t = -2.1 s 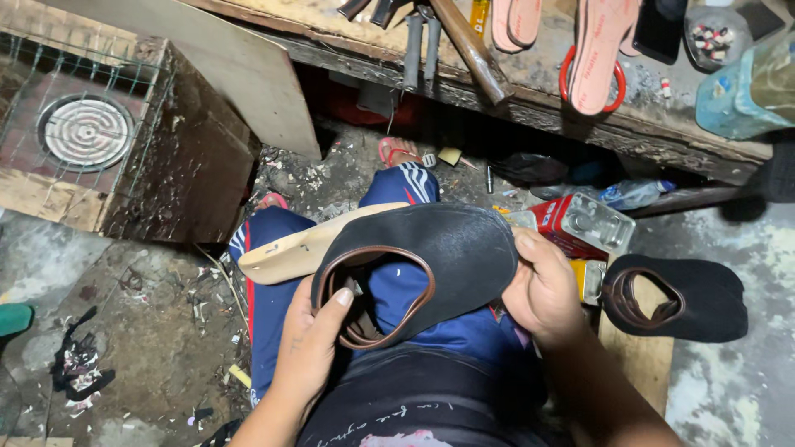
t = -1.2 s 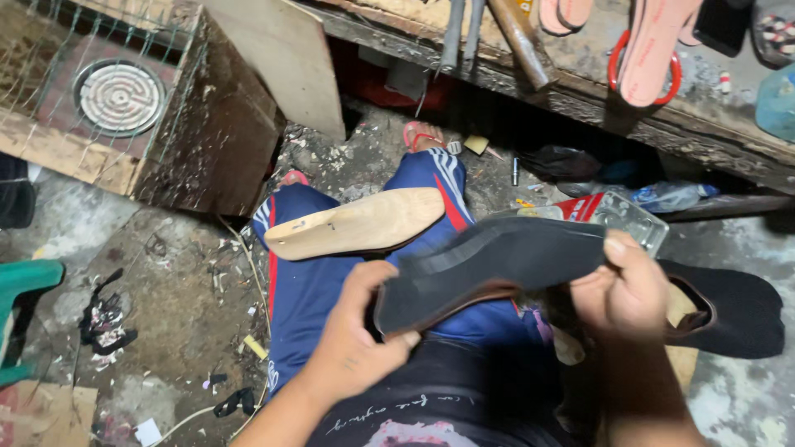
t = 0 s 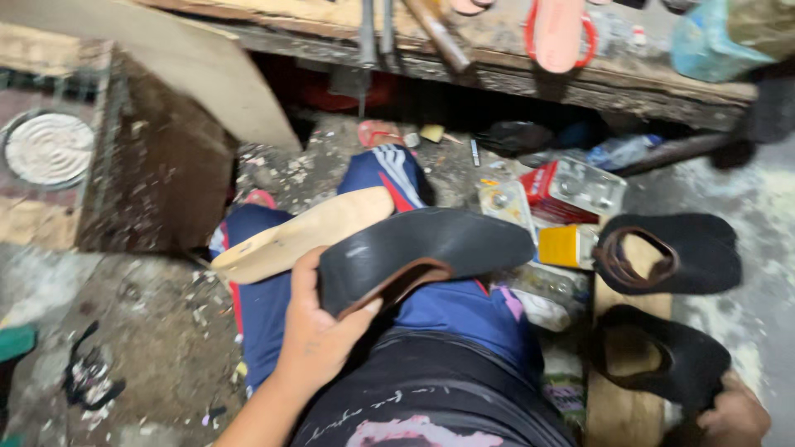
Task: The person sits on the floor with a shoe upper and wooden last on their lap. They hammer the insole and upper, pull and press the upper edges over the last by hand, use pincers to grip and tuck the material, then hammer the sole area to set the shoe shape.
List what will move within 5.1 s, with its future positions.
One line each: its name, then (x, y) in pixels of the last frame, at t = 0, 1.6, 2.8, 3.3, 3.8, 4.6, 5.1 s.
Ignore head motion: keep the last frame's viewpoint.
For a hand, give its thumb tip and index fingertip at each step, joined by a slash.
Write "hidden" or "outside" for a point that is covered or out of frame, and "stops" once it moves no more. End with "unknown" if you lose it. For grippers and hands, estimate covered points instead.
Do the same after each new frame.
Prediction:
black shoe upper with brown trim: (422, 255) outside (46, 183) (34, 175) (8, 263) (279, 269) (303, 248)
left hand: (373, 303)/(336, 251) outside (26, 209)/(21, 240) (15, 205)/(19, 200) (5, 287)/(28, 287) (224, 348)/(198, 309) (224, 325)/(209, 279)
right hand: (728, 362)/(719, 353) (447, 260)/(447, 251) unknown

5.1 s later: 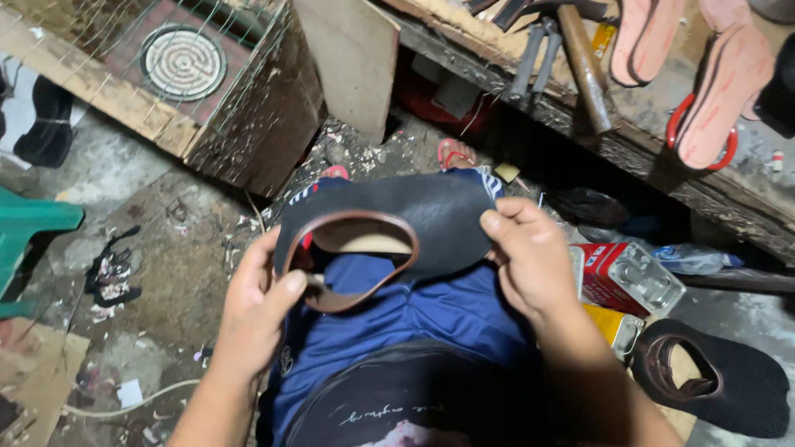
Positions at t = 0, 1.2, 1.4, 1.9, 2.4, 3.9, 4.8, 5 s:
black shoe upper with brown trim: (388, 233) (422, 238) (438, 242) (443, 242) (443, 242) (442, 254) (357, 220) (349, 210)
wooden shoe last with pink insole: (366, 240) (366, 240) (366, 240) (366, 240) (366, 240) (433, 315) (356, 219) (336, 204)
left hand: (298, 275)/(292, 228) (307, 226)/(325, 224) (336, 226)/(352, 224) (348, 231)/(363, 227) (342, 233)/(357, 221) (452, 199)/(449, 194) (303, 151)/(314, 156) (283, 151)/(300, 151)
right hand: (488, 217)/(488, 208) (513, 217)/(515, 217) (526, 224)/(529, 226) (530, 230)/(533, 230) (531, 228)/(533, 229) (456, 152)/(454, 152) (429, 238)/(398, 250) (423, 257)/(412, 266)

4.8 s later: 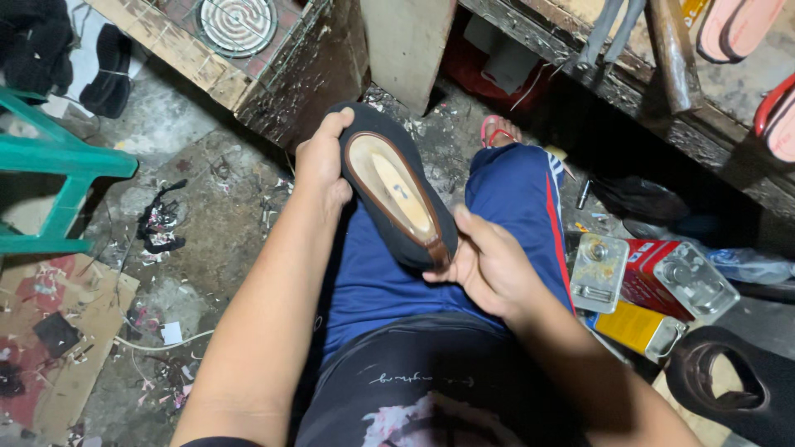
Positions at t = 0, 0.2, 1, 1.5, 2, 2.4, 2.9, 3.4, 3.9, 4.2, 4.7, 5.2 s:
black shoe upper with brown trim: (395, 189) (388, 178) (378, 181) (381, 182) (319, 129) (399, 174) (464, 208) (474, 221) (465, 218) (454, 201) (387, 164) (376, 169)
wooden shoe last with pink insole: (393, 189) (374, 172) (366, 177) (369, 183) (343, 164) (397, 184) (462, 222) (470, 229) (461, 220) (452, 205) (379, 169) (365, 175)
left hand: (347, 114)/(357, 120) (327, 114)/(344, 114) (323, 117)/(342, 116) (318, 122)/(338, 120) (297, 109)/(265, 110) (428, 229)/(398, 189) (473, 215)/(468, 163) (493, 210)/(483, 171) (478, 194)/(490, 172) (453, 188)/(461, 150) (386, 154)/(394, 119) (379, 167)/(386, 132)
right hand: (466, 213)/(433, 223) (459, 232)/(447, 240) (436, 239)/(437, 243) (443, 244)/(444, 244) (436, 224)/(435, 182) (438, 229)/(466, 148) (483, 204)/(509, 146) (510, 155)/(510, 152) (513, 188)/(513, 161) (516, 197)/(520, 173) (508, 158)/(506, 146) (411, 203)/(406, 152)

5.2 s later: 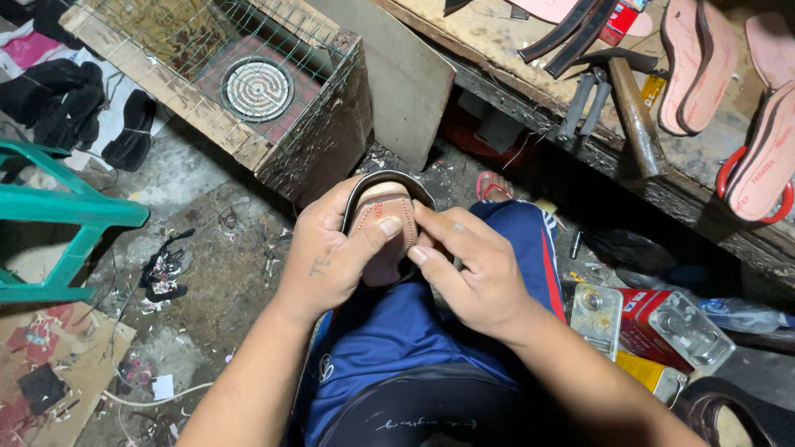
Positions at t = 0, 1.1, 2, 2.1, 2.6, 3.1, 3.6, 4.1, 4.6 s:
black shoe upper with brown trim: (388, 223) (371, 220) (375, 223) (379, 226) (422, 267) (417, 287) (425, 258) (370, 207) (341, 223)
wooden shoe last with pink insole: (384, 231) (363, 226) (369, 228) (375, 231) (395, 253) (402, 265) (401, 250) (372, 235) (349, 235)
grey-handled pincers: (586, 102) (626, 70) (679, 103) (644, 128) (499, 299) (545, 346) (489, 276) (394, 213) (346, 248)
left hand: (390, 222)/(396, 191) (365, 213)/(370, 185) (371, 211)/(373, 183) (377, 215)/(378, 182) (438, 278)/(445, 228) (471, 323)/(497, 283) (447, 263)/(449, 219) (355, 200)/(365, 164) (306, 210)/(309, 178)
right hand: (418, 254)/(414, 209) (628, 83)/(639, 59) (669, 131)/(664, 116) (632, 170)/(632, 128) (516, 357)/(487, 326) (555, 402)/(531, 367) (482, 318)/(488, 284) (391, 242)/(410, 222) (375, 289)/(389, 262)

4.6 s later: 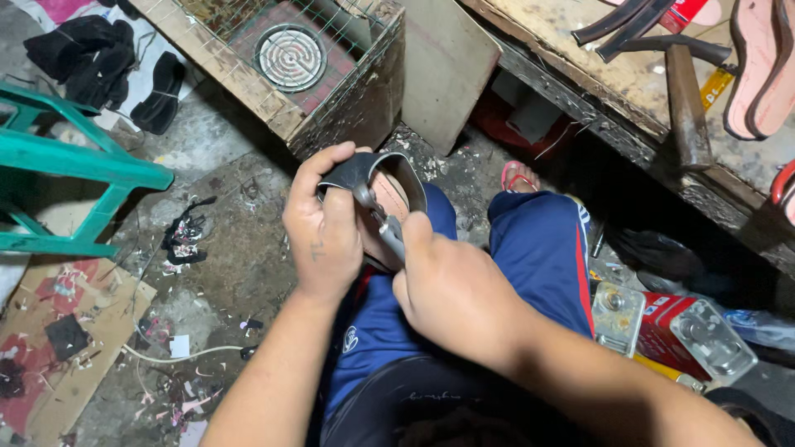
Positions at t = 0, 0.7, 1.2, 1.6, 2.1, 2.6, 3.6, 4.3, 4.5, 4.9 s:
black shoe upper with brown trim: (375, 199) (378, 231) (381, 205) (405, 205) (487, 279) (490, 281) (486, 271) (466, 169) (491, 178) (446, 224)
wooden shoe last with pink insole: (383, 211) (381, 241) (379, 218) (403, 216) (474, 280) (482, 278) (476, 269) (465, 173) (482, 181) (468, 241)
grey-handled pincers: (383, 223) (386, 274) (480, 307) (533, 355) stops
wooden-handled hammer: (686, 99) (686, 99) (686, 99) (686, 99) (683, 92) (629, 277) (717, 118) (727, 112) stops
left hand: (342, 182)/(347, 150) (359, 227)/(377, 214) (345, 178)/(356, 146) (374, 189)/(389, 147) (509, 238)/(524, 219) (525, 242)/(532, 243) (491, 250)/(493, 239) (448, 139)/(454, 136) (453, 157)/(457, 135) (392, 184)/(471, 185)
right hand: (404, 268)/(420, 242) (405, 313)/(418, 280) (494, 335)/(492, 298) (574, 362)/(581, 323) (667, 131)/(712, 121) (601, 312)/(615, 297) (708, 167)/(743, 140) (593, 196)/(591, 186) (541, 232)/(515, 219) (536, 273)/(509, 251)

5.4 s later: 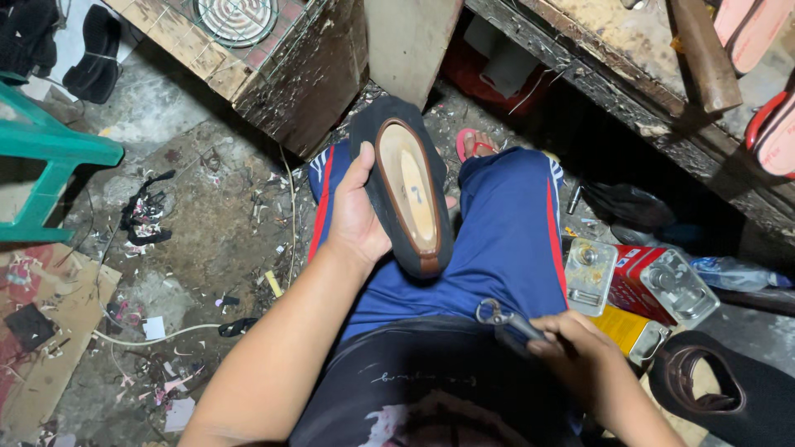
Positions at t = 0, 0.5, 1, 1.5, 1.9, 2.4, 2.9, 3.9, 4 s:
black shoe upper with brown trim: (404, 184) (419, 190) (453, 222) (450, 222) (446, 219) (391, 170) (381, 165) (472, 229) (462, 243)
wooden shoe last with pink insole: (409, 189) (427, 209) (448, 256) (445, 255) (443, 248) (403, 175) (397, 176) (463, 228) (455, 247)
left hand: (362, 142)/(418, 140) (392, 159)/(444, 167) (436, 223)/(456, 190) (456, 236)/(464, 194) (446, 202)/(459, 188) (354, 120)/(380, 125) (345, 135)/(362, 130) (448, 251)/(428, 205) (446, 229)/(409, 171)
right hand: (532, 348)/(534, 322) (494, 273)/(489, 239) (507, 221)/(485, 209) (497, 236)/(496, 224) (485, 211)/(491, 206) (478, 230)/(462, 211) (455, 243)/(462, 199) (480, 217)/(452, 195) (470, 219)/(439, 196)

